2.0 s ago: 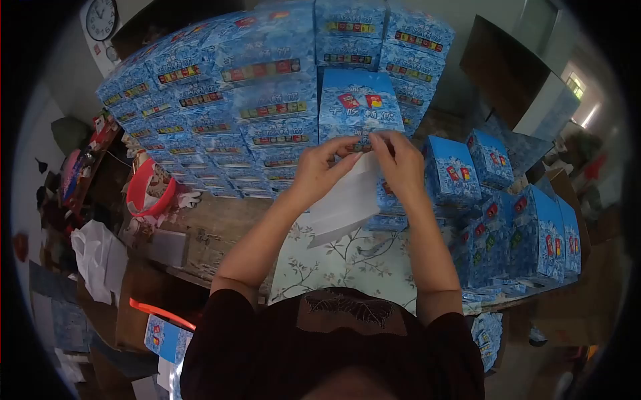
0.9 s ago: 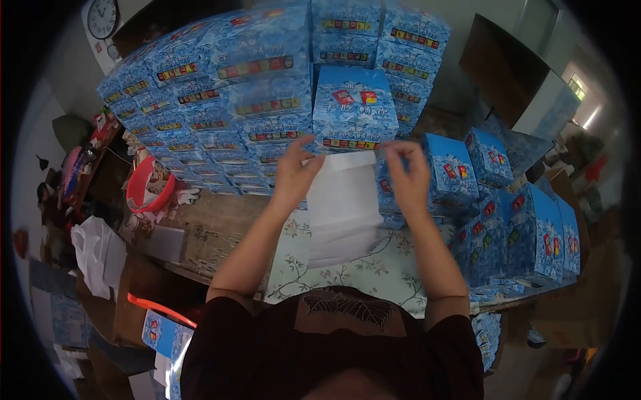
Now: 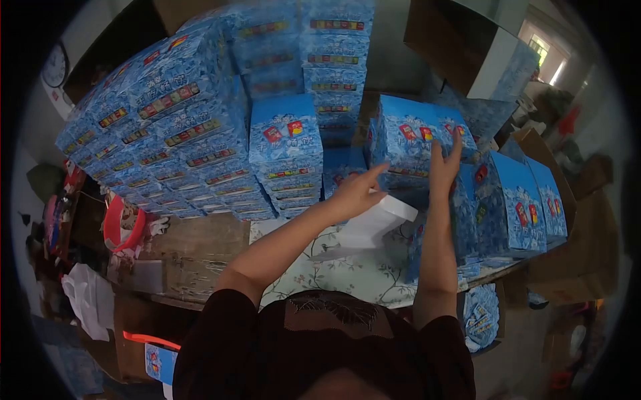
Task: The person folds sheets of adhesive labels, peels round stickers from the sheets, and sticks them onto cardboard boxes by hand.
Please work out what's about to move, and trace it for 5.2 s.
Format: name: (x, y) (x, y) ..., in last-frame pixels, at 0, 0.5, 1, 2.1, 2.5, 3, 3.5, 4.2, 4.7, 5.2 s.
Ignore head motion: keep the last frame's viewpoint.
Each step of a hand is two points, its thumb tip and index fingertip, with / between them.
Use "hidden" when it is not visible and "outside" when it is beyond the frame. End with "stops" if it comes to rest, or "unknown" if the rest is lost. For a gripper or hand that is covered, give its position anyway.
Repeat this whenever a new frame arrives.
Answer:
white adhesive label sheet: (371, 226) (279, 222) (277, 216) (382, 214) (327, 221) (298, 231) (288, 232) (287, 231) (285, 210) (283, 208)
blue printed cardboard box: (413, 138) (398, 176) stops
blue printed cardboard box: (285, 135) (285, 135) (285, 135) (422, 119) (418, 125) stops
left hand: (383, 195)/(383, 160) (277, 186)/(275, 165) (273, 185)/(270, 163) (382, 185)/(382, 148) (312, 183)/(319, 182) (295, 192)/(298, 196) (284, 191)/(287, 196) (280, 195)/(281, 200) (281, 191)/(280, 191) (267, 191)/(265, 191)
right hand: (438, 139)/(456, 128) (286, 157)/(290, 154) (296, 160)/(302, 146) (431, 157)/(437, 143) (346, 189)/(344, 180) (313, 202)/(308, 196) (297, 199)/(297, 193) (295, 195)/(295, 193) (298, 175)/(303, 169) (320, 161)/(332, 147)

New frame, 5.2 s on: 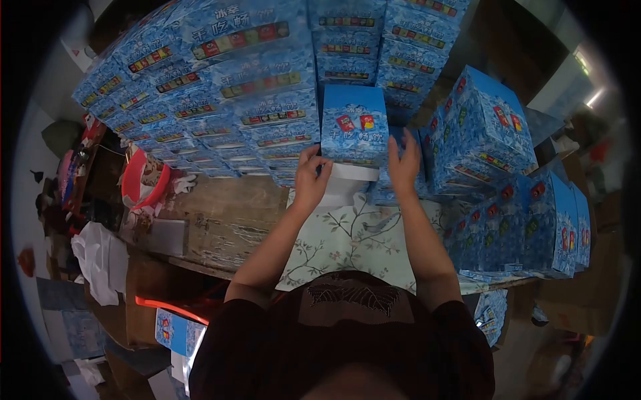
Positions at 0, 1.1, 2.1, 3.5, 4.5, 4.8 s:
white adhesive label sheet: (346, 185) (493, 212) (309, 226) hidden hidden hidden
blue printed cardboard box: (355, 125) (521, 123) (503, 128) (503, 128) (491, 148) (452, 232)
left hand: (330, 163)/(327, 164) (493, 158)/(490, 157) (282, 254)/(285, 241) (321, 195)/(325, 180) (471, 114)/(495, 126) (443, 210)/(460, 222)
right hand: (391, 140)/(404, 128) (577, 175)/(576, 160) (367, 232)/(359, 224) (491, 200)/(496, 196) (509, 195)/(497, 180) (462, 269)/(468, 250)

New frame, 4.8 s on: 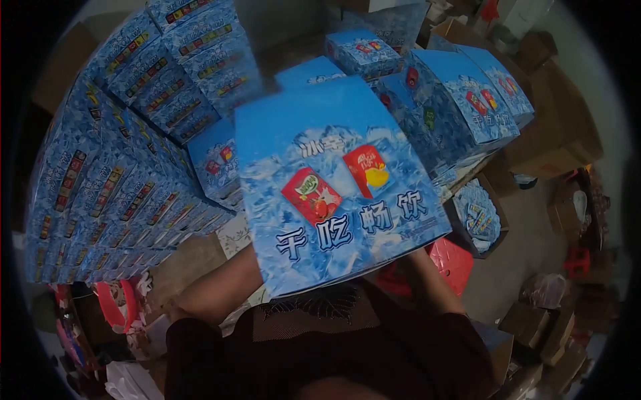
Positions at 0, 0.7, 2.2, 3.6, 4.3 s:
blue printed cardboard box: (335, 185) (365, 205) hidden hidden hidden
left hand: (304, 174)/(335, 171) (326, 193)/(354, 195) (154, 361)/(151, 361) (119, 328)/(120, 330) (102, 323)/(103, 324)
right hand: (380, 208)/(377, 185) (405, 237)/(392, 237) (212, 320)/(212, 314) (233, 301)/(237, 295) (232, 300)/(237, 294)

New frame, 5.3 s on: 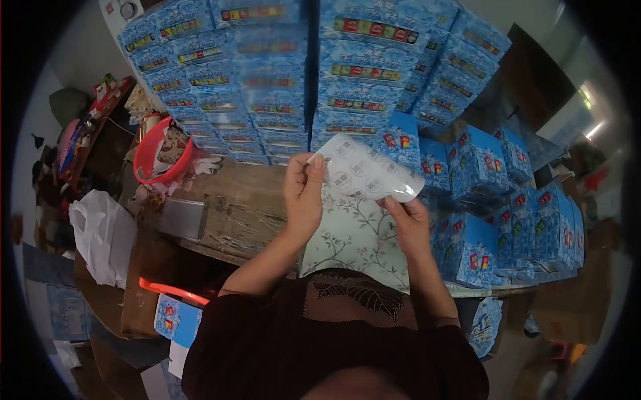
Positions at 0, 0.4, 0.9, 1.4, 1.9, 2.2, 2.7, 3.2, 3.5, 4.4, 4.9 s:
white adhesive label sheet: (366, 172) (406, 193) (417, 198) (406, 192) (387, 221) (372, 208) (350, 197) (335, 104) (410, 145) (370, 220) (364, 205)
blue printed cardboard box: (376, 18) (376, 18) (376, 18) (376, 18) (376, 18) (376, 18) (376, 18) (370, 8) (439, 56) (396, 140) (396, 140)
left hand: (316, 161)/(319, 160) (388, 183)/(390, 156) (402, 197)/(407, 180) (396, 196)/(401, 180) (408, 184)/(408, 180) (399, 155)/(396, 155) (373, 131)/(370, 134) outside (433, 81)/(402, 40) (397, 193)/(399, 184) (387, 177)/(388, 166)
right hand: (387, 202)/(385, 186) (437, 200)/(439, 183) (440, 208)/(440, 193) (413, 197)/(416, 191) (425, 188)/(426, 181) (423, 168)/(419, 156) (394, 140)/(393, 134) (445, 9)/(432, 7) (518, 94)/(504, 74) (438, 190)/(437, 190) (398, 159)/(399, 165)

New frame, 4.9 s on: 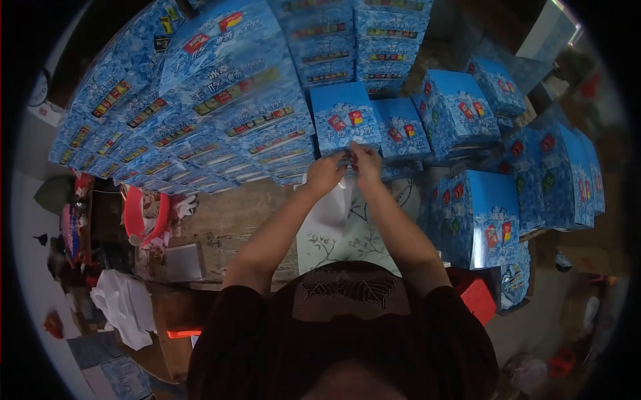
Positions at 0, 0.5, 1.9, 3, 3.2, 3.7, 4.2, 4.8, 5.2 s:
white adhesive label sheet: (329, 208) (329, 210) (339, 218) (343, 203) (352, 204) (437, 205) (336, 220) (338, 212) (343, 194)
blue printed cardboard box: (344, 118) (344, 118) (344, 118) (343, 131) (350, 131) (473, 97) (480, 105) stops
left hand: (344, 169)/(343, 155) (342, 168)/(340, 157) (344, 181)/(344, 181) (342, 179)/(340, 172) (349, 184)/(335, 159) (446, 160)/(446, 112) (342, 187)/(347, 174) (336, 183)/(342, 164) (337, 177)/(339, 159)
right hand: (352, 143)/(356, 149) (356, 161)/(358, 166) (362, 184)/(357, 178) (377, 141)/(385, 132) (384, 143)/(392, 131) (514, 133)/(534, 130) (362, 160)/(363, 161) (351, 158)/(355, 166) (357, 177)/(357, 175)

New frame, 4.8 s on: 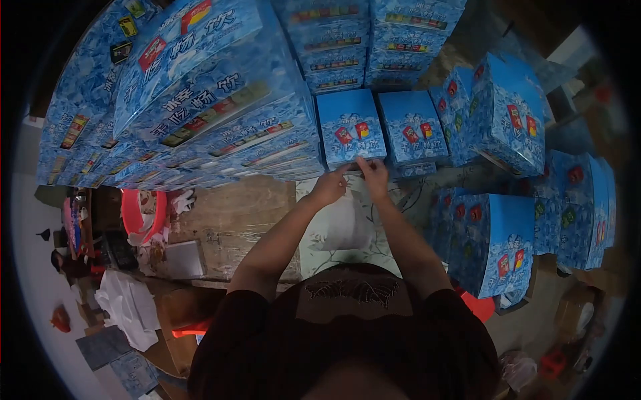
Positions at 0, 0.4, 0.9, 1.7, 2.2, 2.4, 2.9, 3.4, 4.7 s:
white adhesive label sheet: (344, 218) (350, 207) (341, 225) (277, 268) (203, 218) (201, 214) (269, 262) (472, 253) (463, 236)
blue printed cardboard box: (195, 65) (195, 65) (195, 65) (195, 65) (195, 65) (195, 65) (237, 73) (561, 154) (527, 135)
left hand: (343, 187)/(349, 165) (344, 189)/(348, 169) (336, 201)/(338, 195) (259, 207)/(265, 201) (144, 143)/(122, 113) (147, 141)/(127, 111) (225, 219)/(164, 147) (525, 194)/(539, 135) (484, 171)/(483, 175)
right hand: (360, 158)/(364, 166) (367, 188)/(366, 185) (364, 206)/(356, 199) (286, 219)/(280, 218) (174, 77)/(191, 55) (172, 102)/(177, 66) (405, 43)/(378, 12) (595, 184)/(599, 169) (567, 206)/(550, 180)

